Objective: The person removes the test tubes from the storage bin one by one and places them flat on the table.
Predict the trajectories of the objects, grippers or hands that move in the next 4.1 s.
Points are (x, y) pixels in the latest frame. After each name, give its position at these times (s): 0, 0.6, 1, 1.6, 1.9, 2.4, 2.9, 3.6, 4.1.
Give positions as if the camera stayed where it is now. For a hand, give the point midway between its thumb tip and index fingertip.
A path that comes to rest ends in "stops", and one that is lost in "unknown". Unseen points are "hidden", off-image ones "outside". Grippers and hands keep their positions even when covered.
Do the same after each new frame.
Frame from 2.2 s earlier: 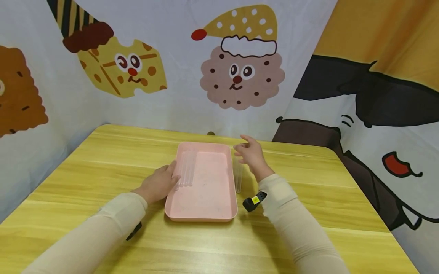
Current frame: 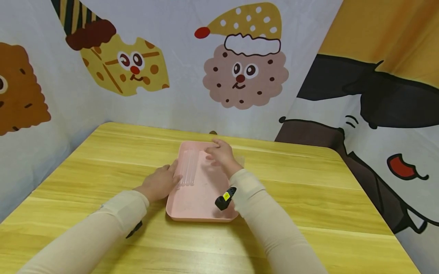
right hand: (209, 143) (205, 148) (203, 150) (201, 153) (201, 154) stops

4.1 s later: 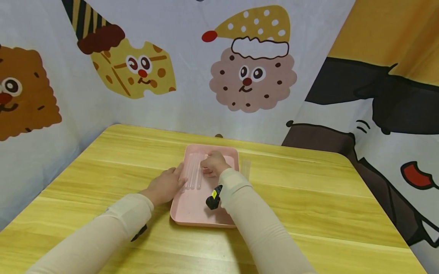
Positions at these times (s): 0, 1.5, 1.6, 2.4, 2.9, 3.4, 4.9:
clear test tube: (200, 172) (201, 172) (202, 172) (207, 168) (212, 163) (221, 159) (245, 160)
right hand: (206, 159) (206, 158) (207, 158) (211, 154) (215, 151) (224, 148) (250, 147)

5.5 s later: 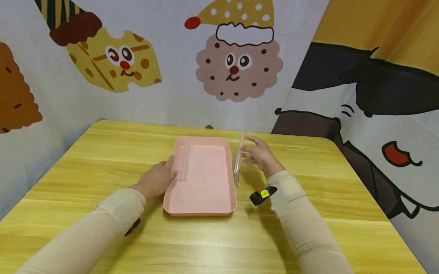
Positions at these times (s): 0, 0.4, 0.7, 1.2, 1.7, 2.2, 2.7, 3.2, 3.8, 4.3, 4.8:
clear test tube: (239, 152) (243, 155) (245, 156) (246, 161) (246, 164) (245, 165) stops
right hand: (244, 141) (248, 144) (250, 146) (251, 151) (251, 153) (250, 154) (251, 155) stops

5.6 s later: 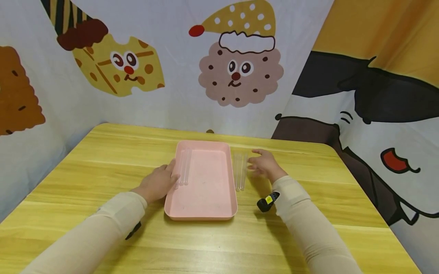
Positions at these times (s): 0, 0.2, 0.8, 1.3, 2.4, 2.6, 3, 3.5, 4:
right hand: (252, 155) (252, 151) (249, 145) (242, 142) (225, 135) (221, 135) (213, 136) (206, 139) (201, 145)

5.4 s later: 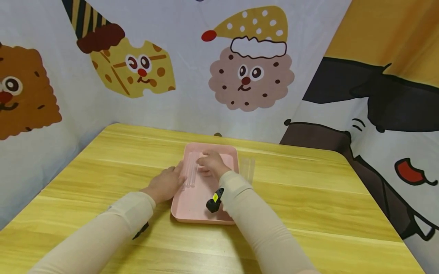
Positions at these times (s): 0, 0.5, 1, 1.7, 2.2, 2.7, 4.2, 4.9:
clear test tube: (195, 170) (195, 170) (194, 171) (194, 171) (195, 170) (196, 169) (200, 161) (214, 154)
right hand: (200, 157) (199, 157) (197, 157) (198, 156) (199, 156) (201, 156) (205, 147) (218, 141)

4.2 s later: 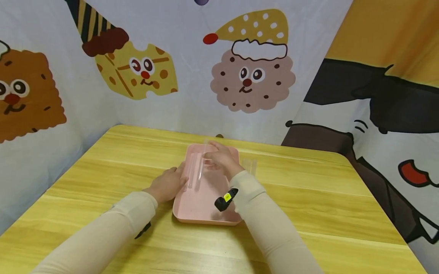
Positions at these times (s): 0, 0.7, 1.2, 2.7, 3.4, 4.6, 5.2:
clear test tube: (202, 162) (216, 155) (228, 152) (253, 161) (257, 166) (259, 174) (260, 177)
right hand: (207, 148) (220, 142) (233, 140) (259, 149) (262, 154) (265, 162) (265, 165)

